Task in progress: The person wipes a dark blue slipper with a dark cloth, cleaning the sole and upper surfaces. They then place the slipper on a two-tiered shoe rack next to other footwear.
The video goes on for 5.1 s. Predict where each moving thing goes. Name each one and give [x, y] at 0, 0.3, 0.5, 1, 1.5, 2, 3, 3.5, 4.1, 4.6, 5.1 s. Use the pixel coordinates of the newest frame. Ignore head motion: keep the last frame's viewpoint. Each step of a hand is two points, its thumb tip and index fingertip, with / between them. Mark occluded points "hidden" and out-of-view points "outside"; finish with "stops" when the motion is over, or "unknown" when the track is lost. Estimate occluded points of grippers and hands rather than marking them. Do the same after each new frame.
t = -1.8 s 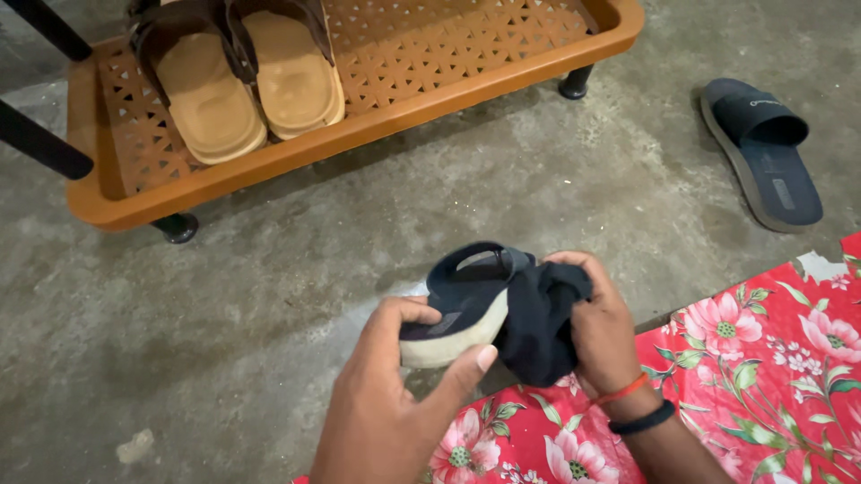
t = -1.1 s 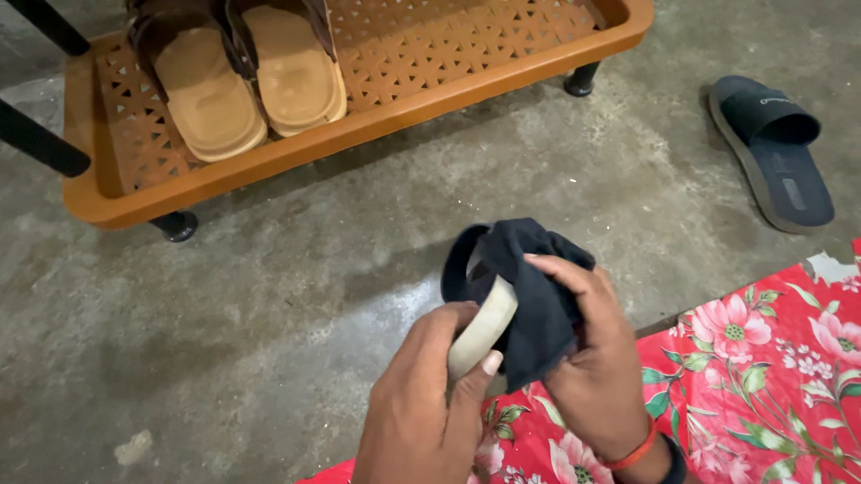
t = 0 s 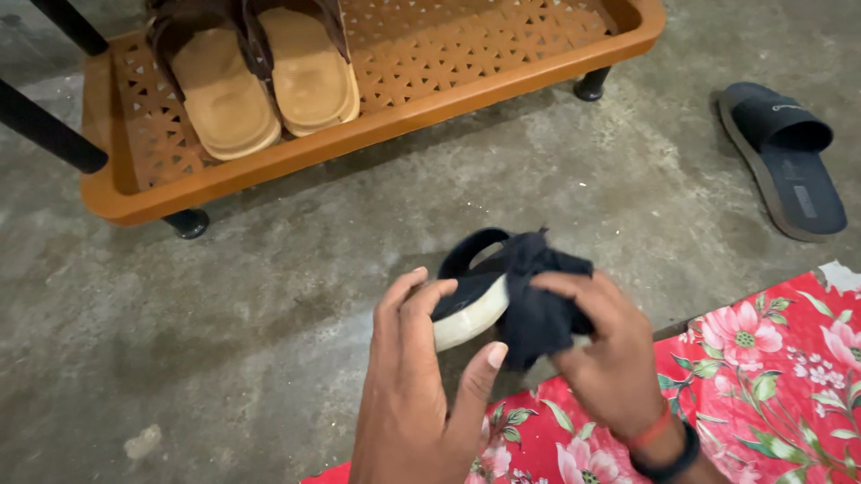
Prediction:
dark blue slipper with white sole: [478, 293] [478, 287] [475, 286] [472, 285] [465, 285] [460, 295] [461, 299] stops
dark cloth: [542, 296] [557, 284] [538, 297] [545, 287] [545, 282] [552, 276] [550, 281] stops
left hand: [494, 342]/[442, 280] [485, 340]/[445, 293] [478, 333]/[438, 289] [471, 330]/[441, 293] [465, 328]/[445, 288] [481, 331]/[364, 246] [472, 338]/[379, 262] [471, 343]/[386, 270] [475, 346]/[389, 267] stops
right hand: [552, 335]/[542, 284] [562, 313]/[556, 264] [549, 337]/[545, 278] [551, 313]/[550, 264] [547, 305]/[544, 265] [559, 311]/[555, 256] [555, 318]/[555, 265] stops

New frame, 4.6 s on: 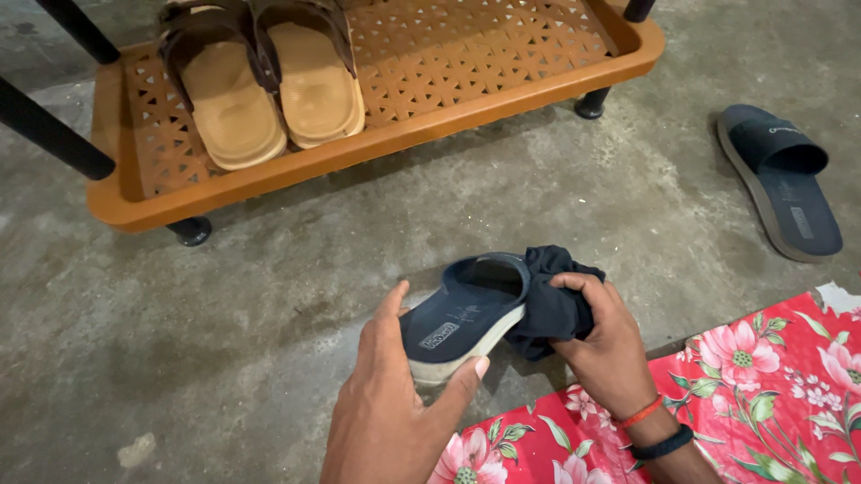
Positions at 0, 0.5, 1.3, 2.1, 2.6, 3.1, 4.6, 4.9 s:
dark blue slipper with white sole: [467, 316] [467, 316] [469, 317] [468, 315] [467, 315] [467, 313] [505, 371] [529, 329]
dark cloth: [553, 300] [554, 301] [555, 303] [556, 302] [554, 301] [555, 301] [569, 324] [596, 289]
left hand: [476, 365]/[393, 282] [475, 366]/[393, 277] [476, 365]/[395, 283] [475, 365]/[395, 284] [474, 365]/[394, 285] [474, 362]/[394, 287] [490, 392]/[513, 353] [488, 386]/[514, 342]
right hand: [554, 338]/[557, 285] [556, 338]/[559, 284] [554, 339]/[558, 286] [555, 339]/[558, 286] [553, 338]/[559, 285] [556, 337]/[559, 286] [573, 352]/[570, 306] [612, 318]/[600, 270]

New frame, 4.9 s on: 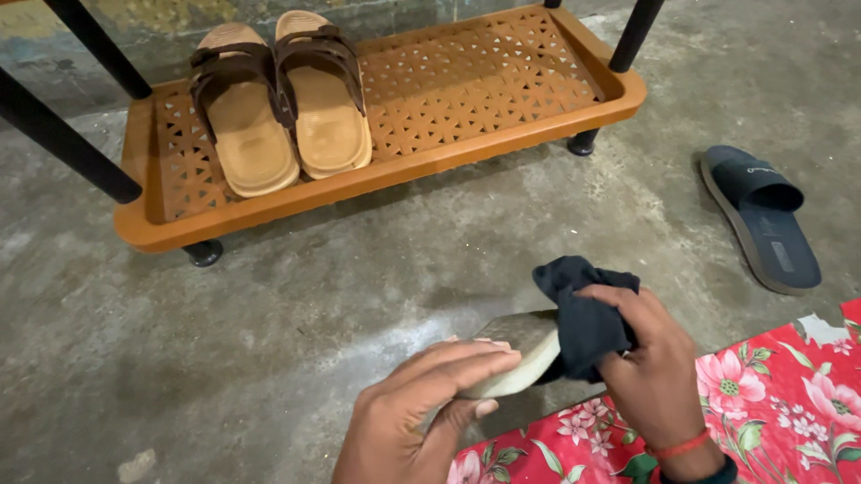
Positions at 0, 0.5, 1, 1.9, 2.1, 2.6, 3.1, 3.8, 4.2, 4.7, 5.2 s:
dark blue slipper with white sole: [522, 350] [516, 343] [504, 348] [519, 313] [551, 305] [554, 310] [550, 299] [515, 330] [525, 323] [546, 317] [542, 318]
dark cloth: [587, 316] [591, 307] [565, 320] [578, 321] [605, 307] [610, 297] [606, 294] [581, 314] [588, 305] [600, 304] [599, 304]
left hand: [484, 403]/[508, 361] [473, 395]/[489, 340] [472, 396]/[490, 339] [498, 357]/[488, 269] [548, 359]/[532, 271] [559, 354]/[549, 296] [547, 354]/[559, 299] [533, 363]/[512, 305] [518, 369]/[516, 310] [533, 376]/[542, 321] [533, 378]/[537, 323]
right hand: [602, 344]/[590, 298] [588, 333]/[596, 284] [570, 360]/[570, 301] [599, 363]/[588, 306] [604, 327]/[607, 275] [612, 328]/[600, 275] [620, 324]/[604, 282] [617, 370]/[593, 329] [608, 349]/[582, 306] [601, 326]/[592, 297] [601, 323]/[593, 296]

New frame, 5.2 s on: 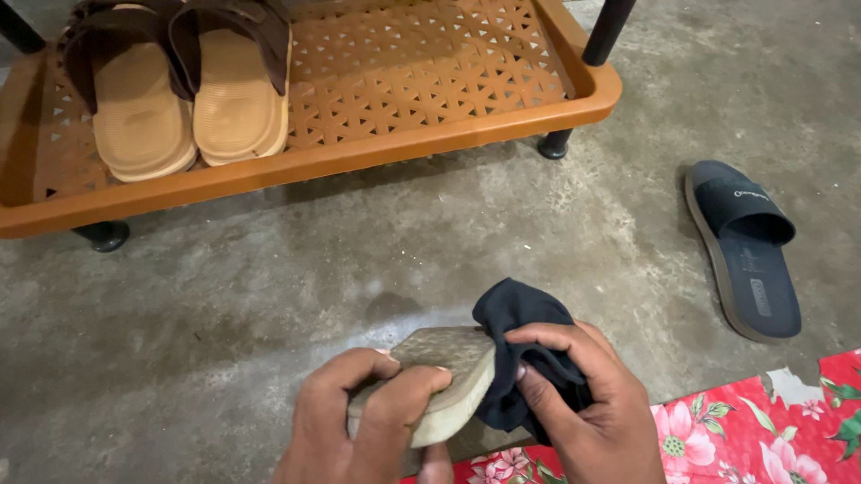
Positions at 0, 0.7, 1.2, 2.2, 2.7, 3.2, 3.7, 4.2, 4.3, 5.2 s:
dark blue slipper with white sole: [447, 370] [433, 383] [438, 380] [422, 386] stops
dark cloth: [525, 352] [523, 382] [520, 363] [508, 362] stops
left hand: [426, 441]/[434, 380] [433, 437]/[427, 372] [415, 448]/[411, 383] [406, 462]/[393, 371] [405, 462]/[389, 377] [404, 459]/[386, 367] [402, 455]/[381, 371] [401, 455]/[385, 365] [403, 452]/[384, 369] [400, 450]/[378, 371]
right hand: [523, 376]/[518, 342] [519, 416]/[553, 307] [530, 400]/[527, 328] [527, 389]/[520, 322] stops

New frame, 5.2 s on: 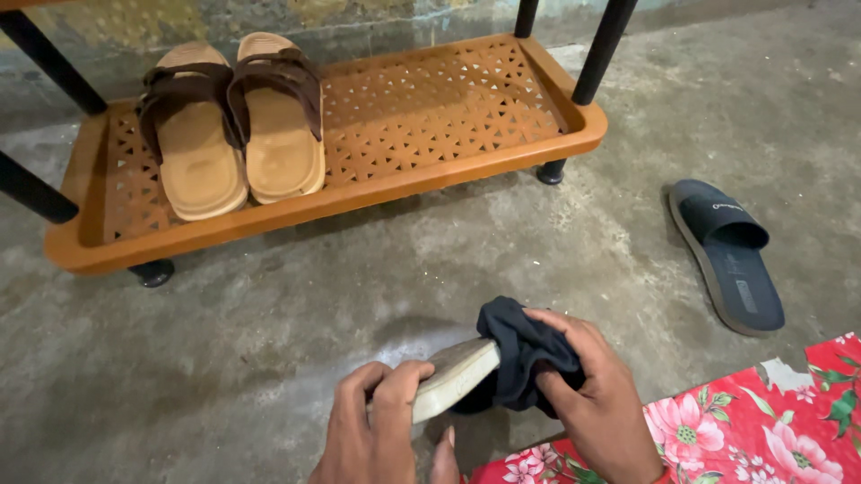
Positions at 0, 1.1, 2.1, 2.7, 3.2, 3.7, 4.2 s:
dark blue slipper with white sole: [455, 375] [454, 375] [442, 388] [440, 379] [425, 374] [424, 376] [379, 376]
dark cloth: [526, 355] [523, 353] [522, 358] [522, 395] [503, 379] [497, 383] [436, 420]
left hand: [441, 438]/[419, 367] [435, 437]/[417, 359] [413, 443]/[385, 361] [418, 462]/[391, 368] [405, 455]/[368, 369] [405, 457]/[365, 370] [354, 410]/[327, 351]
right hand: [545, 378]/[532, 318] [540, 383]/[529, 321] [536, 378]/[528, 321] [519, 415]/[529, 365] [501, 411]/[516, 352] [488, 413]/[508, 357] [457, 456]/[455, 408]

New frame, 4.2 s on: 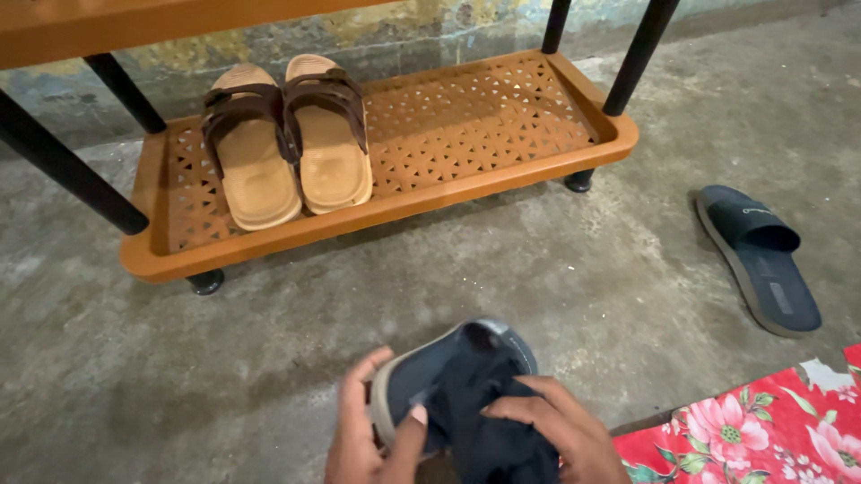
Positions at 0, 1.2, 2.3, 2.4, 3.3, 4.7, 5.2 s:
dark blue slipper with white sole: [437, 374] [454, 389] [462, 386] [465, 385] [456, 374] [463, 382] [451, 381]
dark cloth: [491, 417] [541, 363] [548, 351] [556, 351] [521, 398] [526, 374] [551, 367]
left hand: [416, 405]/[387, 349] [457, 428]/[388, 385] [458, 430]/[418, 412] [455, 434]/[419, 410] [414, 389]/[430, 394] [467, 440]/[406, 362] [463, 428]/[380, 348]
right hand: [513, 452]/[510, 405] [548, 415]/[539, 348] [560, 397]/[543, 347] [562, 395]/[550, 340] [543, 428]/[523, 374] [555, 420]/[526, 362] [532, 387]/[556, 351]

